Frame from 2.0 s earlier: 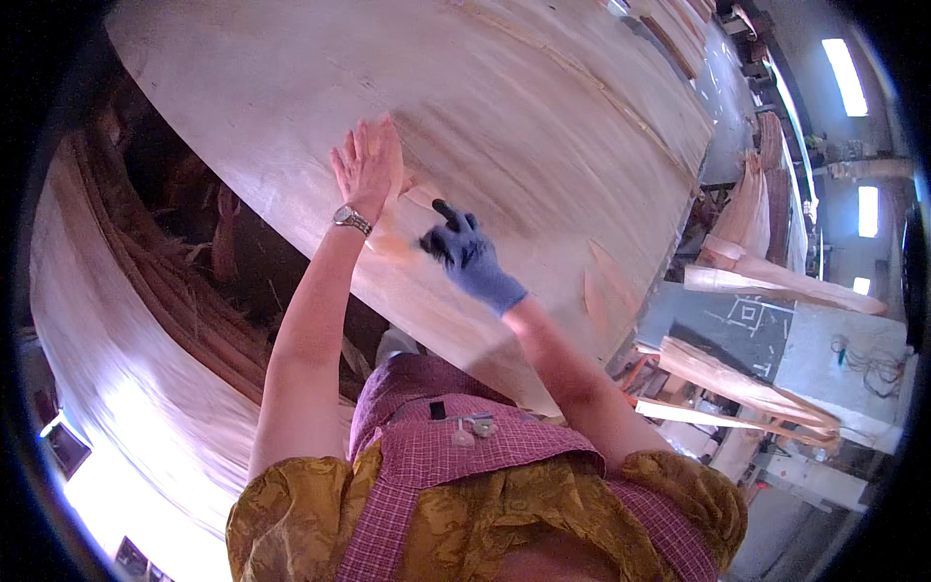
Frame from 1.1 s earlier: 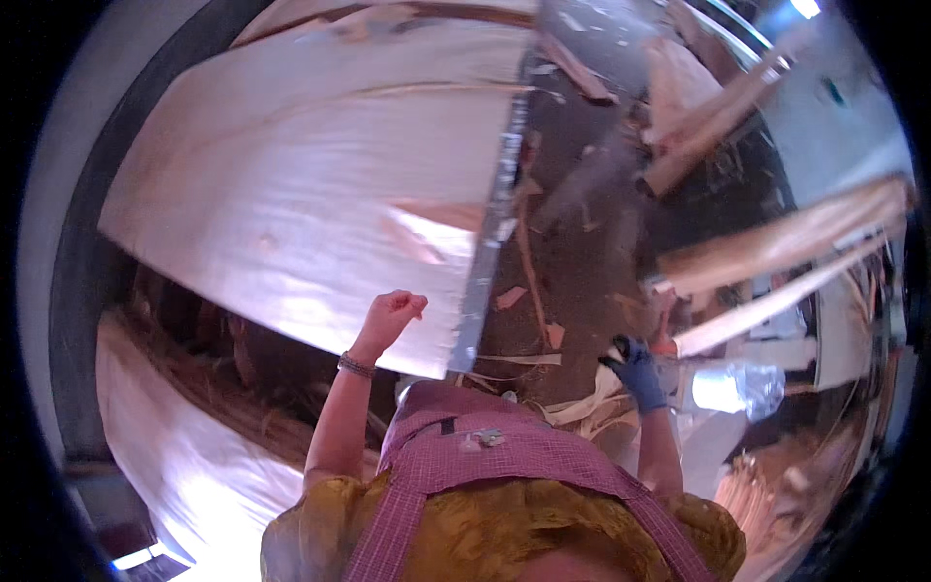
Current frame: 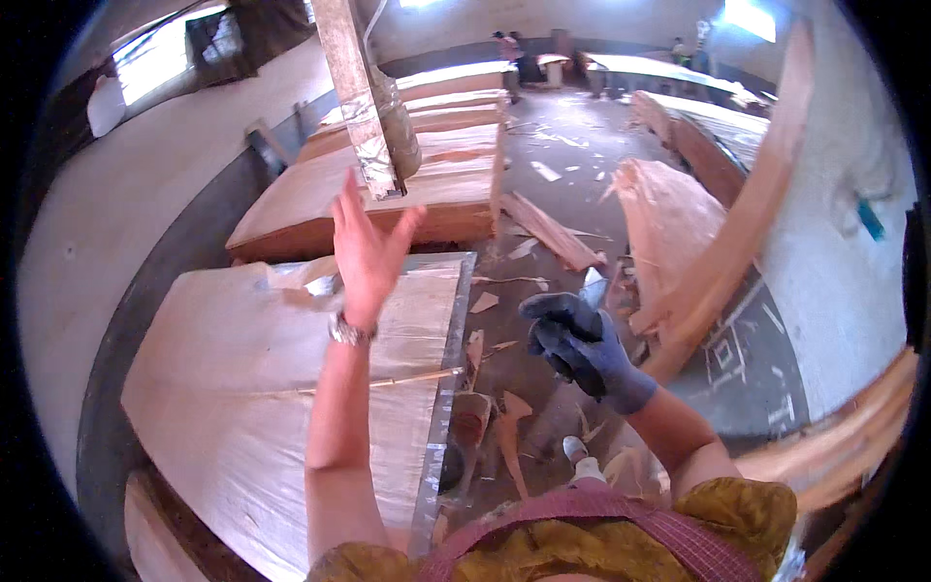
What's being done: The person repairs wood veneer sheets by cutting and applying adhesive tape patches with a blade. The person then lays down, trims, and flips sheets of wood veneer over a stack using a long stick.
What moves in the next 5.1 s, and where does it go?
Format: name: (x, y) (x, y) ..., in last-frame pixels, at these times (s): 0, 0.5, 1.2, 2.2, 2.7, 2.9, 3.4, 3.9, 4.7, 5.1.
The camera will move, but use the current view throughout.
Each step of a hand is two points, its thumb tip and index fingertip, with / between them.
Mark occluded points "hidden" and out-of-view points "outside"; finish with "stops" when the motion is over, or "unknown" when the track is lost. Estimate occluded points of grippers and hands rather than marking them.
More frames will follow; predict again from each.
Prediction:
metal cutting blade: (588, 303) (497, 194) (394, 131) (383, 167) (393, 157) (394, 187) (461, 290) (428, 245) (412, 194) (447, 215)
white perforated tape strip: hidden hidden hidden (356, 180) (372, 159) (372, 178) (374, 290) (396, 238) (440, 231) (444, 266)
left hand: (420, 212)/(355, 175) (401, 145)/(330, 133) (370, 171)/(310, 184) (368, 197)/(301, 224) (367, 184)/(303, 214) (358, 194)/(296, 227) (343, 227)/(278, 264) (344, 216)/(286, 239) (322, 229)/(293, 233) (431, 221)/(412, 211)
right hand: (542, 325)/(529, 305) (484, 208)/(471, 206) (405, 140)/(395, 131) (400, 173)/(382, 180) (391, 158)/(375, 160) (392, 192)/(380, 193) (461, 303)/(455, 298) (430, 249)/(418, 248) (389, 179)/(383, 187) (430, 213)/(424, 222)

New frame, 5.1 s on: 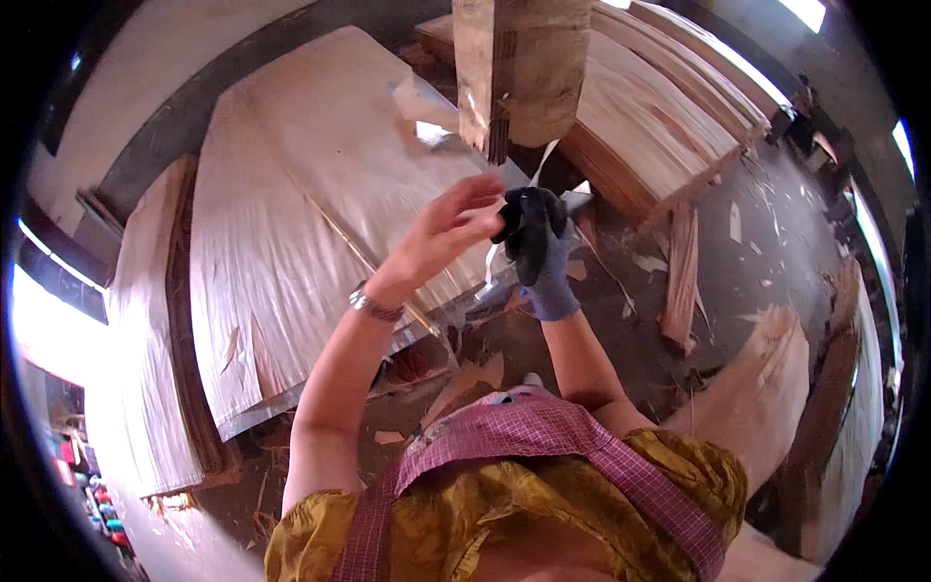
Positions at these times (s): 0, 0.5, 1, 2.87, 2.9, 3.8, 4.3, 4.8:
metal cutting blade: (545, 215) (545, 246) (295, 326) (251, 247) (252, 244) (226, 239) stops
white perforated tape strip: (492, 259) (488, 289) (386, 324) (273, 293) (272, 293) (256, 291) (259, 286) (265, 289)
narrow leaf-shaped veneer patch: hidden hidden (221, 266) (221, 266) (219, 269) (244, 245) hidden hidden
left hand: (495, 217)/(499, 176) (479, 195)/(502, 186) (276, 329)/(282, 336) (214, 278)/(209, 272) (205, 273)/(200, 268) (216, 252)/(222, 252) (207, 252)/(210, 255) (222, 260)/(221, 250)
right hand: (527, 194)/(514, 196) (525, 235)/(523, 211) (290, 343)/(285, 327) (247, 257)/(250, 257) (248, 255)/(251, 254) (219, 252)/(223, 249) (225, 247)/(229, 244) (227, 253)/(229, 254)

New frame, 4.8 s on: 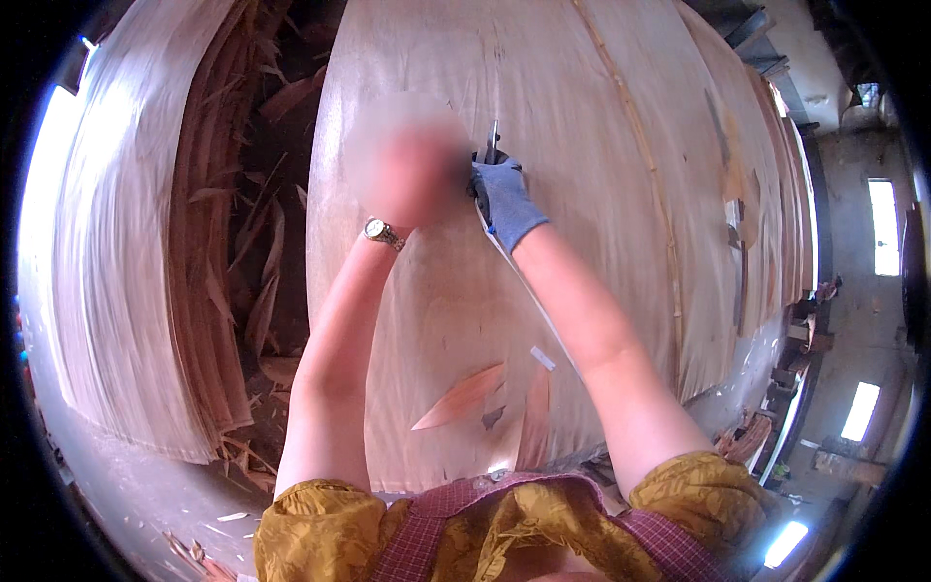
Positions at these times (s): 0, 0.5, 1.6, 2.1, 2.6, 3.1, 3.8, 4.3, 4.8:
metal cutting blade: (492, 148) (507, 131) (507, 104) (496, 131) (491, 163) (492, 176) (644, 404) (676, 477) (582, 440)
white perforated tape strip: (524, 284) (529, 292) (548, 265) (545, 264) (543, 275) (565, 314) (591, 372) (634, 494) (562, 479)
pink leaf-shaped veneer patch: (460, 399) (460, 399) (460, 399) (460, 399) (460, 399) (460, 399) (460, 399) (460, 399) (473, 381)
left hand: (436, 159)/(442, 136) (437, 159)/(442, 139) (454, 161)/(459, 138) (457, 164)/(474, 133) (440, 155)/(454, 120) (458, 213)/(462, 178) (541, 312)/(558, 280) (535, 301)/(548, 262) (444, 377)/(435, 356)
right hand: (461, 157)/(464, 161) (490, 138)/(488, 143) (486, 121)/(486, 124) (482, 146)/(501, 150) (476, 180)/(473, 183) (497, 189)/(510, 179) (645, 388)/(643, 387) (670, 475)/(671, 474) (565, 456)/(558, 449)

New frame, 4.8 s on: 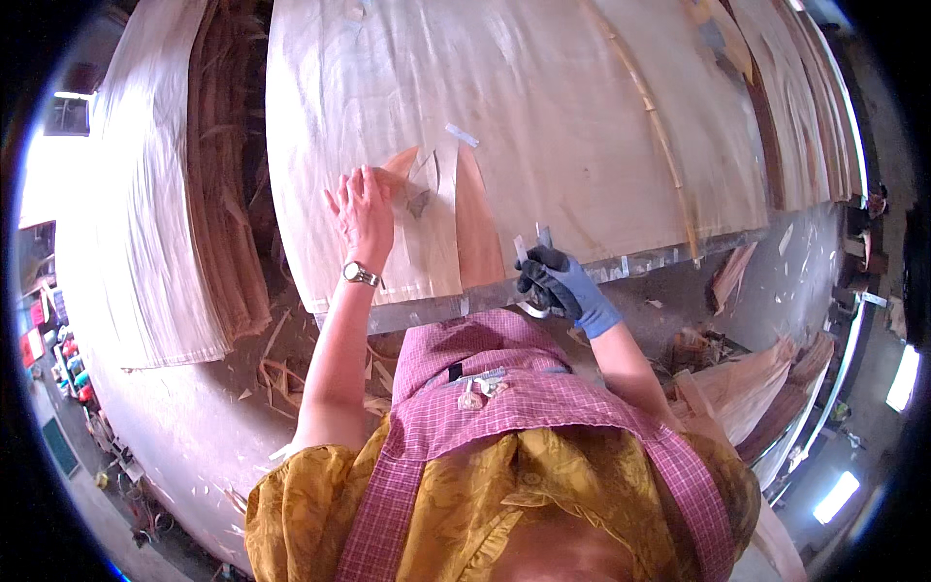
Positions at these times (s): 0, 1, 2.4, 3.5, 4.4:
metal cutting blade: (545, 247) (464, 228) (458, 228) (448, 156) (465, 206)
white perforated tape strip: (529, 303) (461, 298) (445, 235) (470, 251) (452, 236)
pink leaf-shaped veneer patch: (393, 172) (417, 188) (429, 195) (422, 193) (420, 200)
left hand: (379, 186)/(364, 163) (407, 205)/(421, 193) (428, 212)/(437, 178) (424, 210)/(430, 173) (416, 233)/(389, 196)
right hand: (525, 266)/(520, 263) (438, 252)/(443, 247) (427, 242)/(439, 238) (435, 171)/(452, 164) (451, 221)/(452, 224)

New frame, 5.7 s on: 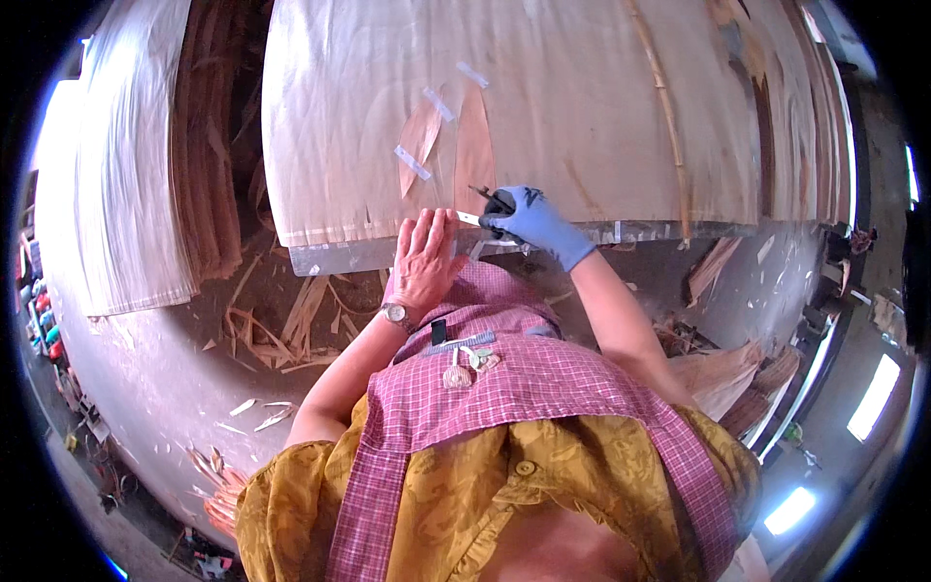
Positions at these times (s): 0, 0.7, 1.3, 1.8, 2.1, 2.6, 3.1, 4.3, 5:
metal cutting blade: (490, 198) (524, 201) (508, 141) (493, 157) (483, 160) (436, 119) (575, 235) (699, 349) (697, 385)
white perforated tape strip: (473, 221) (493, 217) (498, 163) hidden hidden hidden hidden hidden hidden
left hand: (462, 257)/(451, 214) (502, 263)/(506, 213) (488, 184)/(494, 146) (427, 175)/(433, 137) (460, 190)/(461, 156) (426, 179)/(422, 146) (491, 163)/(498, 116) (741, 285)/(756, 284) (746, 284)/(744, 284)
right hand: (481, 221)/(497, 215) (515, 220)/(530, 207) (503, 156)/(525, 151) (482, 171)/(483, 166) (470, 171)/(475, 167) (435, 132)/(456, 119) (561, 236)/(589, 227) (704, 346)/(693, 350) (696, 388)/(694, 391)

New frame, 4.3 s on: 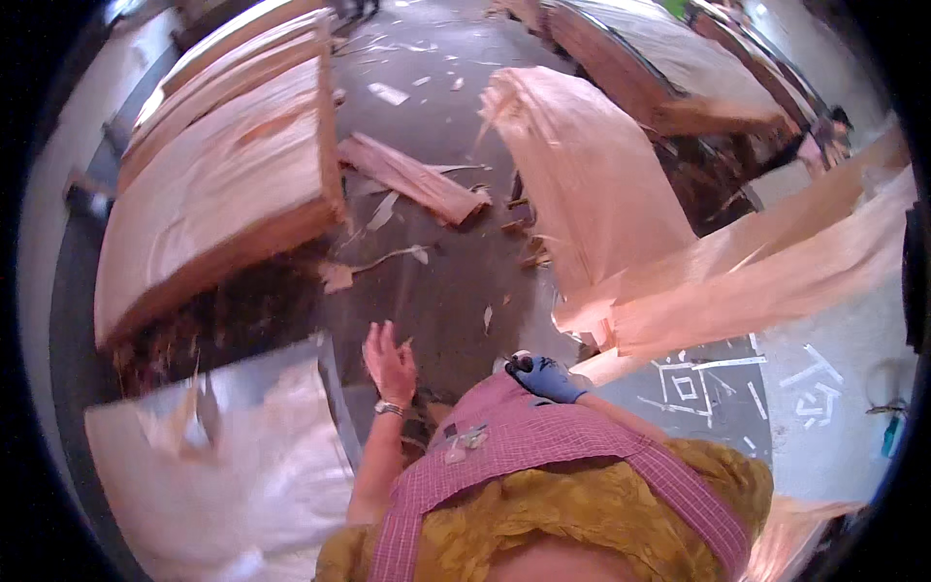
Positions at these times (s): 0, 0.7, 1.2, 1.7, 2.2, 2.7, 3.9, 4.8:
metal cutting blade: (519, 362) (582, 202) (617, 186) (592, 139) (529, 127) (388, 133) (170, 326) (119, 402)
long pink veneer sheet: (582, 182) (586, 127) (582, 75) (583, 43) (454, 77) (264, 184) (171, 451) (110, 455)
left hand: (404, 345)/(389, 323) (418, 211)/(419, 207) (547, 118)/(543, 131) (544, 78)/(542, 81) (322, 72)/(330, 71) (158, 360)/(164, 361) unknown
right hand: (512, 367)/(523, 368) (587, 206)/(592, 204) (615, 184)/(618, 188) (593, 137)/(594, 140) (532, 128)/(529, 127) (393, 133)/(387, 133) (168, 313)/(168, 321) (118, 401)/(120, 404)

